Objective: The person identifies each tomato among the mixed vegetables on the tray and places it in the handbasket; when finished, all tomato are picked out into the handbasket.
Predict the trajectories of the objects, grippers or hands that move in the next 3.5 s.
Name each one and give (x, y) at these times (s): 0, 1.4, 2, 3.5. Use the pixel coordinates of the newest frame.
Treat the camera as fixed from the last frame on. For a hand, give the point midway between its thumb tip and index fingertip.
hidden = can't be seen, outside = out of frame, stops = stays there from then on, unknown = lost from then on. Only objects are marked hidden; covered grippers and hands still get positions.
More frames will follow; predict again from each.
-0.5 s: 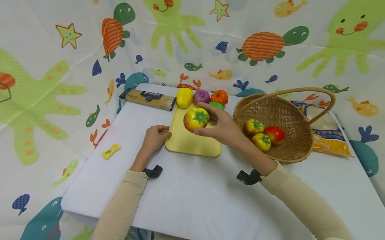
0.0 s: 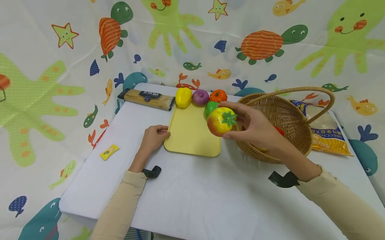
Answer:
yellow-red tomato with green stem: (221, 122) (272, 109) (264, 109) (262, 111)
right hand: (219, 120) (271, 108) (261, 108) (259, 112)

